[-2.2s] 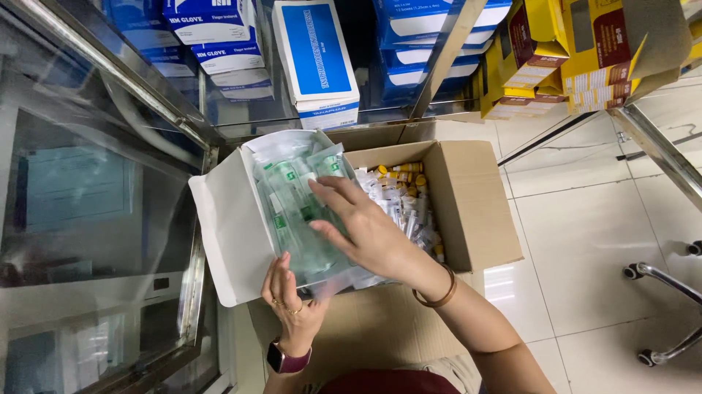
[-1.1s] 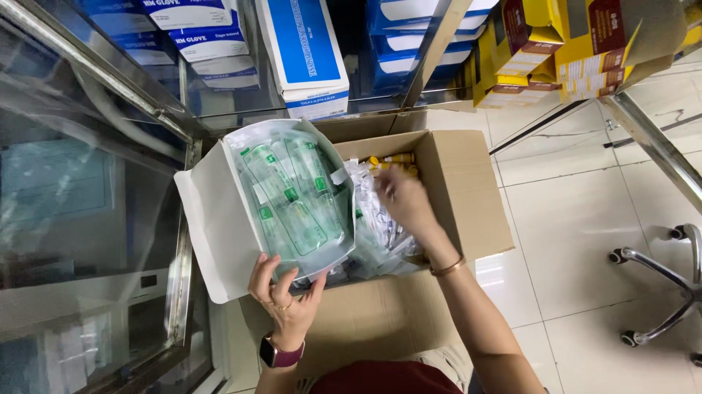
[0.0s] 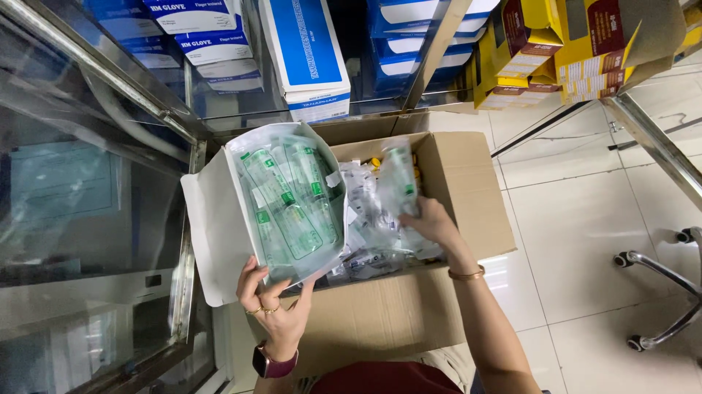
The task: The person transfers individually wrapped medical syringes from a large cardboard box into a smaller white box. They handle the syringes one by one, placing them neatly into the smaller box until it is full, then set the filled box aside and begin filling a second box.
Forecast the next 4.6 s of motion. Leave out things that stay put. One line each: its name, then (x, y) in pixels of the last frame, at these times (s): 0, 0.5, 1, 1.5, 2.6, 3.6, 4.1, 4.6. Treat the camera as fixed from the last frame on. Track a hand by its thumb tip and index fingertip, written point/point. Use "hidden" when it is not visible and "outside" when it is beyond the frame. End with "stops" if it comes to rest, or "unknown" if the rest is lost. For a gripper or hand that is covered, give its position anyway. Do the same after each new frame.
bunch of green wrapped syringes: (395, 188) (333, 157) (279, 207) (285, 213) stops
green wrapped syringe: hidden hidden hidden hidden (357, 222) (393, 212) (360, 235) (305, 202)
left hand: (314, 274)/(285, 280) (315, 275)/(286, 278) (314, 276)/(280, 273) (313, 275)/(279, 275) (318, 275)/(271, 282) (320, 277)/(291, 266) (319, 276)/(287, 267) (317, 276)/(279, 277)
right hand: (400, 220)/(409, 215) (343, 188)/(338, 184) (307, 230)/(314, 203) (387, 223)/(392, 211) (350, 234)/(364, 211) (385, 227)/(398, 213) (335, 220)/(342, 183) (284, 240)/(282, 170)

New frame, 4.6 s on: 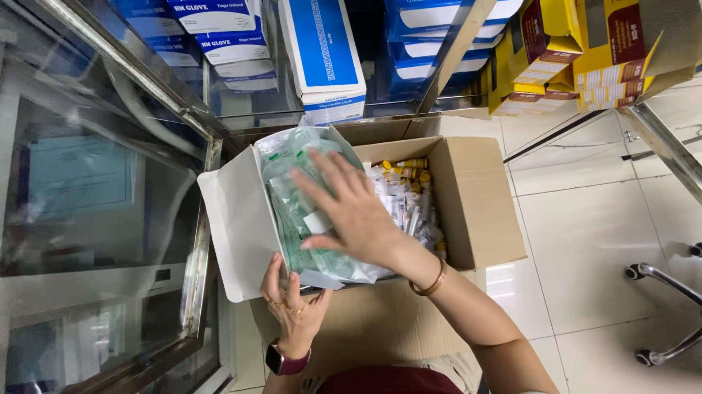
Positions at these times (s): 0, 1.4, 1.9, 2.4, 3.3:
white MPV syringe box: (305, 210) (306, 205) (324, 202) (323, 186) (77, 109)
left hand: (330, 272)/(294, 271) (320, 299)/(266, 307) (359, 289)/(305, 301) (355, 246)/(287, 250) (40, 312)/outside
right hand: (301, 234)/(302, 164) (352, 183)/(352, 149) (370, 181)/(360, 161) (366, 194)/(359, 170) (400, 196)/(381, 182)

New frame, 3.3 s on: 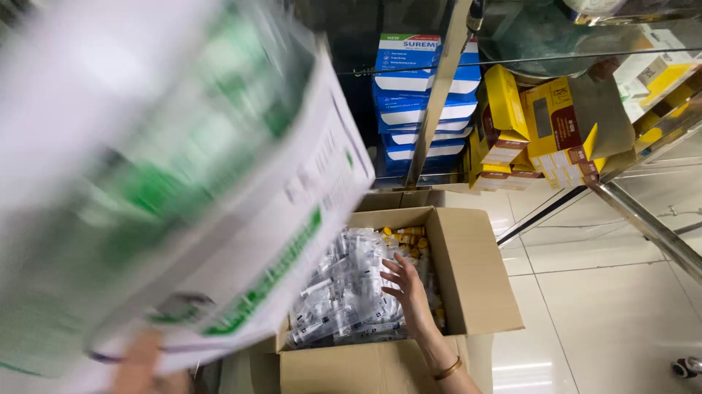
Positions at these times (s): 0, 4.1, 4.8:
white ECO syringe box: hidden (313, 248) (347, 268)
left hand: (132, 336)/(95, 347) outside/(228, 393) (359, 350)/(356, 327)
right hand: (410, 268)/(395, 255) (412, 282)/(413, 275) (382, 297)/(383, 262)

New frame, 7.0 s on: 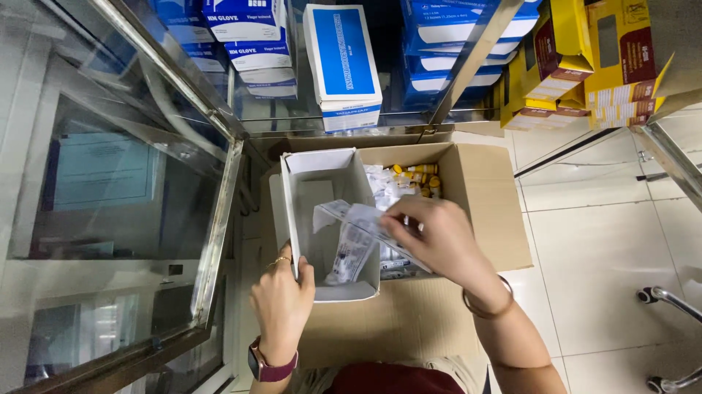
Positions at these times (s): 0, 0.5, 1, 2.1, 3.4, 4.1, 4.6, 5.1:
clear wrapped syringes: (353, 233) (343, 207) (338, 225) (338, 225) hidden hidden hidden hidden
clear wrapped syringes: hidden hidden (400, 252) (381, 171) (340, 231) (340, 231) (340, 231) hidden
clear wrapped syringes: hidden hidden hidden hidden (428, 215) (426, 210) (390, 201) (342, 205)
left hand: (299, 262)/(291, 247) (303, 260)/(292, 243) (305, 246)/(292, 237) (304, 250)/(293, 240) stops
right hand: (387, 220)/(389, 219) (350, 217)/(360, 207) (409, 259)/(407, 242) (375, 192)/(372, 165) (412, 239)/(440, 205) (419, 218)/(438, 213) (388, 197)/(393, 177) (351, 213)/(359, 196)

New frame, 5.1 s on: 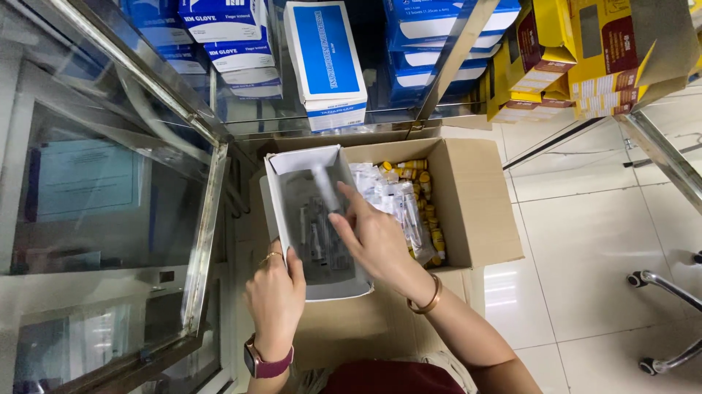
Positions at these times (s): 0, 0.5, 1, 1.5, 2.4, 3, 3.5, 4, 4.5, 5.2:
clear wrapped syringes: (331, 202) (327, 229) (327, 229) hidden hidden hidden hidden hidden hidden hidden
clear wrapped syringe: hidden (385, 237) (407, 212) (350, 240) (323, 223) hidden hidden hidden hidden hidden
clear wrapped syringes: hidden hidden hidden hidden (404, 215) (420, 206) (359, 197) (322, 217) (322, 217) hidden
right hand: (340, 212)/(348, 194) (372, 245)/(383, 234) (417, 215)/(414, 216) (391, 258)/(398, 265) (394, 223)/(420, 203) (406, 199)/(412, 209) (344, 195)/(352, 182) (377, 189)/(375, 176) (387, 264)/(387, 260) (460, 250)/(462, 268)

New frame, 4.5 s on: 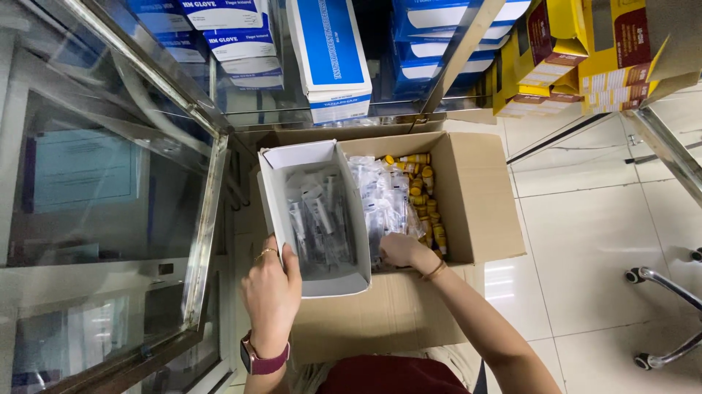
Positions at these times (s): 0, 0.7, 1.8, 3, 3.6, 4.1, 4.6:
clear wrapped syringes: (384, 243) (388, 240) (346, 229) hidden hidden hidden hidden
clear wrapped syringes: hidden hidden (395, 199) (314, 210) (333, 214) stops
clear wrapped syringes: hidden hidden hidden hidden (392, 209) (394, 207) (437, 176)
right hand: (386, 262)/(386, 258) (463, 251)/(465, 270) (385, 219)/(404, 210) (329, 222)/(339, 182) (398, 193)/(412, 182) (387, 214)/(403, 209) (425, 189)/(424, 188)

